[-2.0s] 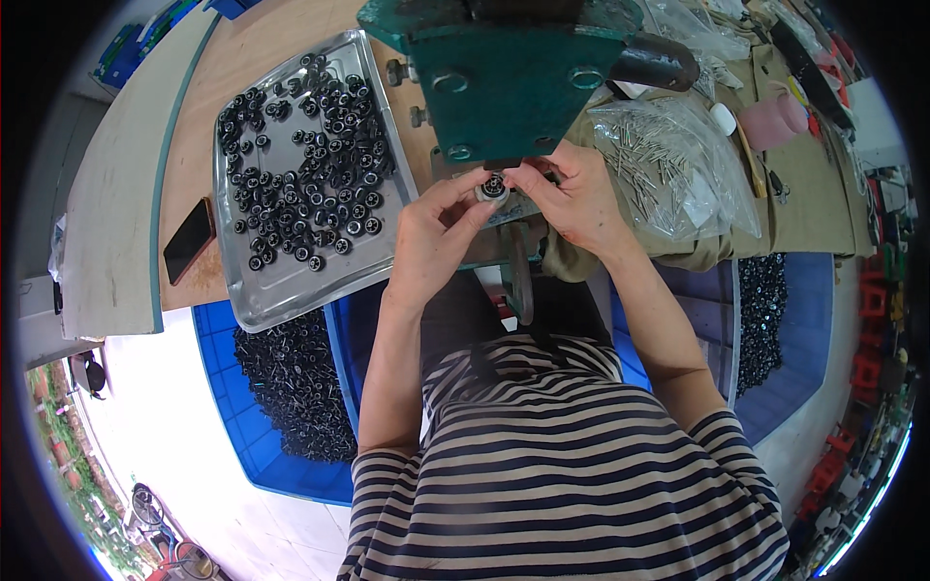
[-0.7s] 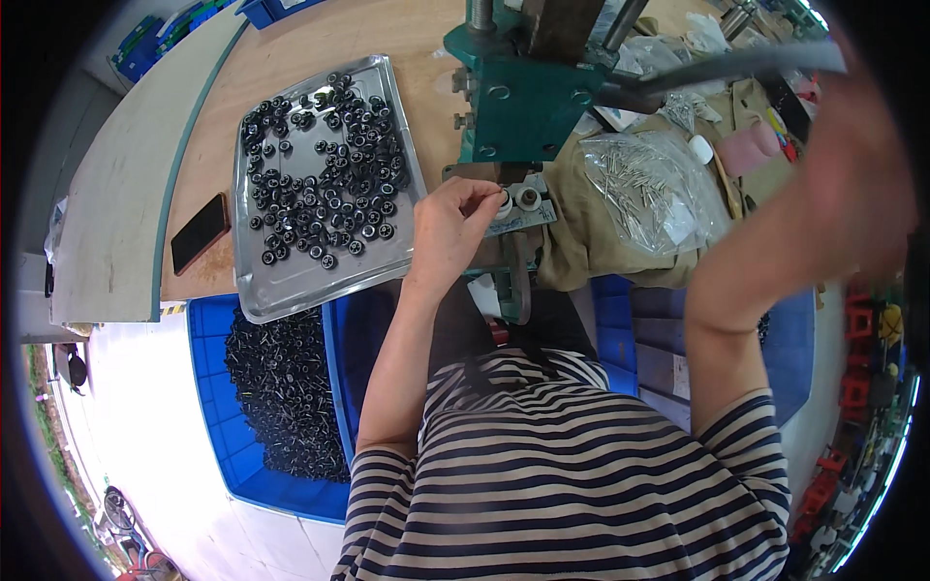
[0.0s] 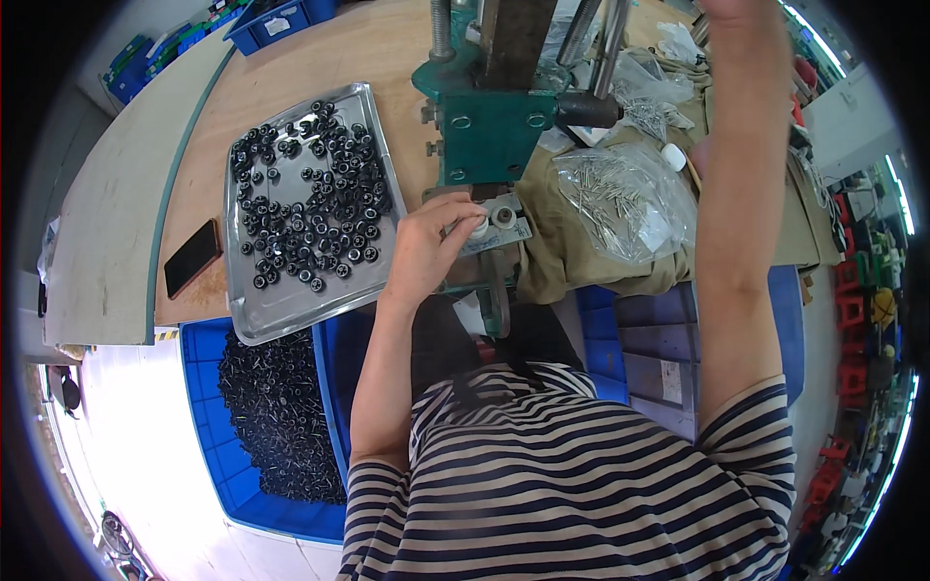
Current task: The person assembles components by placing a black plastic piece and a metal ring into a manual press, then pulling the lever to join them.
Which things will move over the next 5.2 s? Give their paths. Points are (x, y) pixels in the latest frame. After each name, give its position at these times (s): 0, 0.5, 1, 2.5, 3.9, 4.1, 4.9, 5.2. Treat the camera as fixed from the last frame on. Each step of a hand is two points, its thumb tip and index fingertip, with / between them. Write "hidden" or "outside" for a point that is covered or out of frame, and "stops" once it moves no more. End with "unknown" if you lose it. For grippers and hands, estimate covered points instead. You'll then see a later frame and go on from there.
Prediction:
steel press lever with red knob: (612, 41) (605, 106) (605, 106) (605, 106) (690, 153) (659, 136) (603, 111) (603, 111)
round black plastic piece: hidden hidden (370, 238) (475, 223) (478, 216) (478, 218) hidden hidden
thin metal pin: hidden (588, 201) (593, 191) (474, 212) (475, 211) hidden hidden hidden
left hand: (473, 222)/(476, 210) (281, 334)/(277, 327) (371, 231)/(369, 227) (470, 229)/(467, 216) (472, 219)/(467, 212) (475, 224)/(474, 212) (301, 275)/(297, 263) (371, 193)/(372, 175)

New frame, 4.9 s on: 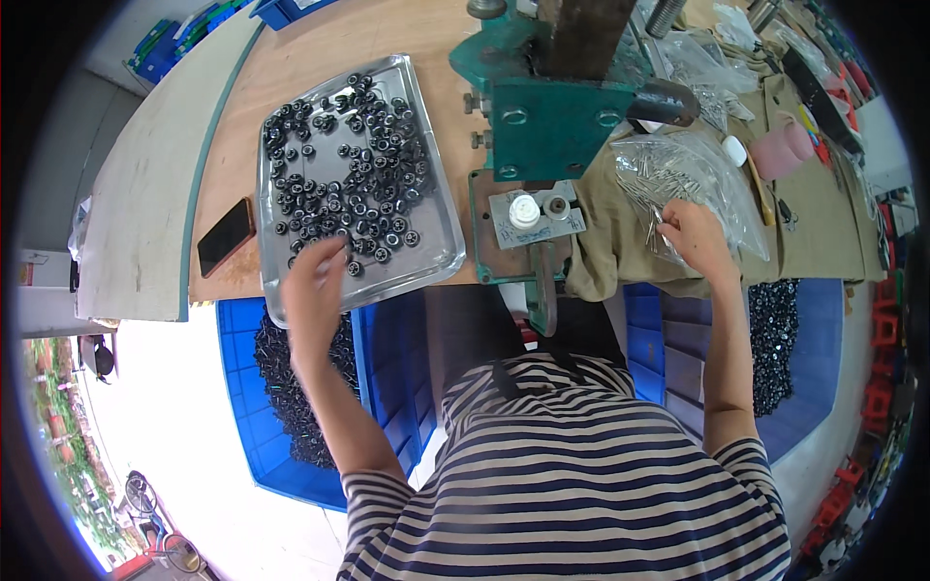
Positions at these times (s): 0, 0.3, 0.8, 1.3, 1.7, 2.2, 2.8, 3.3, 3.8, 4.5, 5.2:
steel press lever with red knob: (666, 96) (666, 96) (666, 96) (666, 96) (666, 96) (666, 96) (666, 96) (666, 96) (788, 76) (672, 23) (666, 88)
round black plastic piece: hidden hidden (409, 209) (429, 213) (524, 204) (521, 209) (524, 208) (525, 208) (529, 204) (529, 204) (313, 327)
thin metal pin: hidden (649, 204) (646, 182) (634, 187) (607, 196) (545, 192) (528, 196) (524, 196) (528, 197) hidden hidden
left hand: (337, 258)/(334, 245) (413, 172)/(415, 152) (409, 216)/(408, 203) (427, 216)/(425, 213) (511, 210)/(503, 202) (521, 228)/(516, 201) (522, 226)/(515, 196) (521, 212)/(516, 204) (524, 206)/(520, 199) (528, 210)/(527, 195) (312, 337)/(306, 327)
right hand: (664, 229)/(672, 223) (653, 212)/(656, 209) (650, 193)/(647, 184) (639, 197)/(637, 185) (613, 203)/(610, 189) (554, 195)/(552, 184) (539, 197)/(546, 186) (540, 201)/(543, 173) unknown

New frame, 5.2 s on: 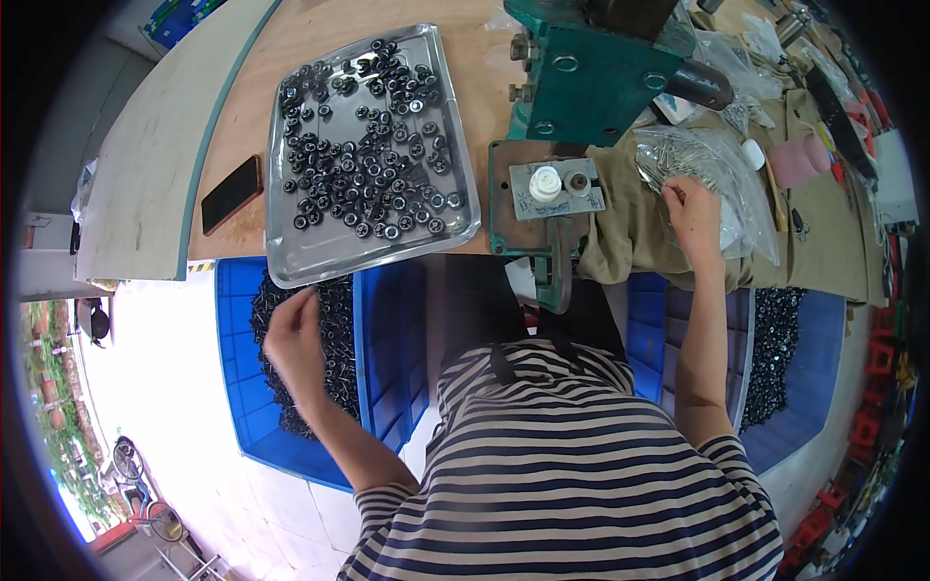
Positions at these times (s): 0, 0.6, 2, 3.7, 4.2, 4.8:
steel press lever with red knob: (700, 78) (700, 78) (700, 78) (718, 16) (700, 78) (700, 78)
round black plastic piece: hidden (472, 201) (544, 183) (548, 177) hidden hidden
thin metal pin: hidden (649, 171) (549, 168) hidden hidden hidden
left hand: (311, 299)/(307, 289) (464, 204)/(462, 198) (535, 193)/(540, 167) (543, 185)/(547, 167) (409, 238)/(388, 212) (451, 208)/(456, 187)
right hand: (667, 192)/(669, 189) (653, 179)/(650, 162) (560, 178)/(561, 166) unknown

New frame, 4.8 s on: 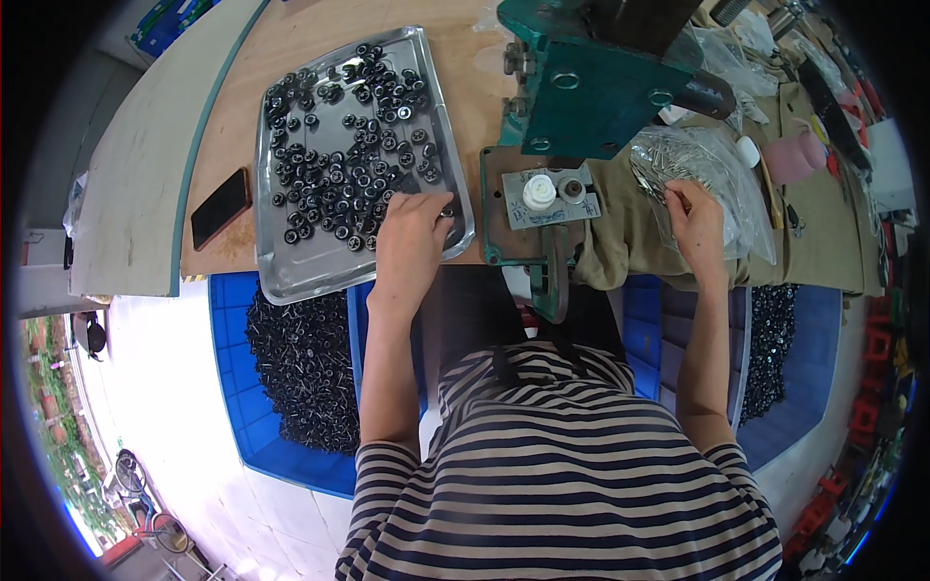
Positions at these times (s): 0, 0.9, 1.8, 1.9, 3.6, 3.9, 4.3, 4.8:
round black plastic piece: (449, 209) (536, 186) (537, 192) (537, 191) (543, 186) (505, 193) (310, 350) hidden
thin metal pin: (666, 189) (616, 185) (541, 177) (541, 176) hidden (497, 176) hidden hidden
left hand: (443, 217)/(448, 196) (539, 199)/(532, 177) (522, 191)/(532, 180) (524, 191)/(533, 180) (537, 188)/(538, 170) (508, 216)/(503, 182) (323, 340)/(315, 325) (313, 232)/(306, 226)
right hand: (671, 194)/(670, 188) (622, 206)/(615, 169) (556, 181)/(558, 166) (555, 181)/(558, 167) unknown

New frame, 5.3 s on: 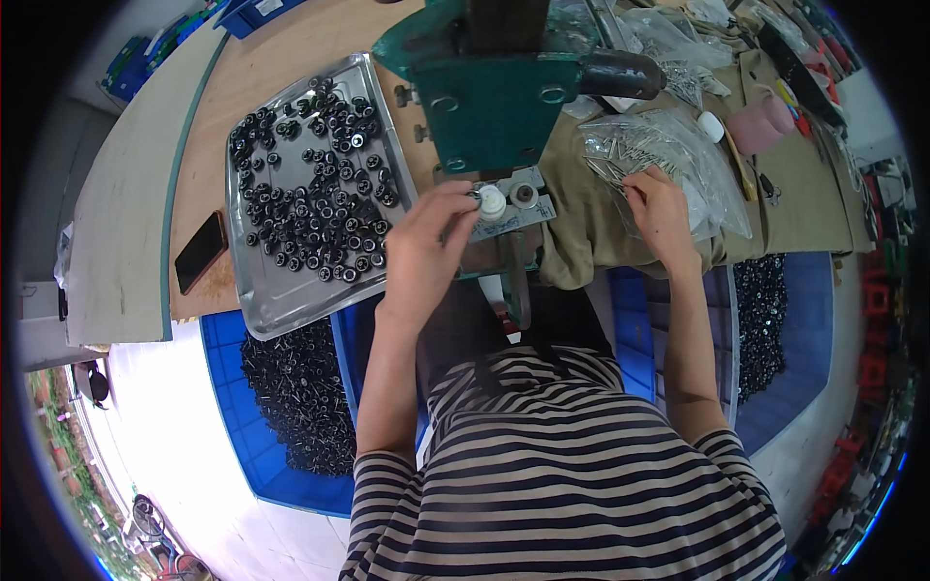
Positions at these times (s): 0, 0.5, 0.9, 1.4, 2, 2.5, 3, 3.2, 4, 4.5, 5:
steel press lever with red knob: (604, 32) (604, 32) (604, 32) (604, 32) (609, 26) (723, 226) outside (622, 60) stops
round black plastic piece: (474, 196) (489, 199) (490, 198) (492, 200) (495, 193) (497, 195) (495, 194) (468, 200) hidden hidden hidden
round black plastic piece: hidden hidden hidden hidden hidden hidden hidden hidden (340, 270) (395, 228) (491, 195)
thin metal pin: (623, 184) (606, 174) (506, 185) (490, 187) (493, 184) (480, 184) (466, 184) (460, 184) hidden hidden hidden
thin metal pin: hidden hidden hidden hidden hidden hidden hidden hidden hidden (613, 169) (563, 183)
left hand: (465, 216)/(462, 204) (493, 213)/(484, 188) (495, 216)/(489, 193) (492, 214)/(488, 191) (491, 197)/(488, 191) (493, 197)/(488, 188) (492, 198)/(492, 184) (472, 213)/(469, 190) (338, 287)/(332, 276) (396, 237)/(388, 220) (488, 211)/(483, 187)
right hand: (633, 188)/(631, 186) (616, 187)/(606, 165) (516, 185)/(509, 155) (499, 196)/(503, 170) outside (721, 547)/(754, 516) unknown

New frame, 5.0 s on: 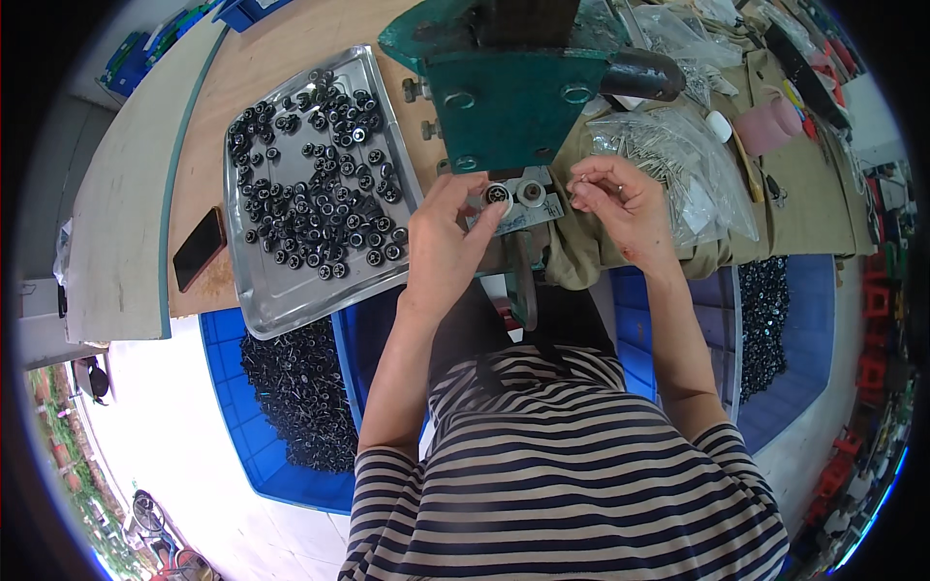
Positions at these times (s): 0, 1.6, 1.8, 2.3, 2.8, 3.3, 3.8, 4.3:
steel press lever with red knob: (639, 55) hidden (770, 212) hidden (649, 66) stops
round black plastic piece: (497, 193) (503, 191) (503, 191) (503, 190) (441, 199) hidden hidden hidden
round black plastic piece: hidden hidden hidden hidden hidden hidden (310, 234) (434, 197)
thin metal pin: (571, 182) (501, 183) (491, 182) (463, 182) (434, 182) hidden hidden hidden
left hand: (493, 209)/(489, 184) (496, 196)/(493, 189) (497, 194)/(493, 188) (499, 196)/(494, 184) (445, 219)/(436, 188) (253, 316)/(249, 306) (306, 236)/(301, 229) (427, 204)/(424, 195)

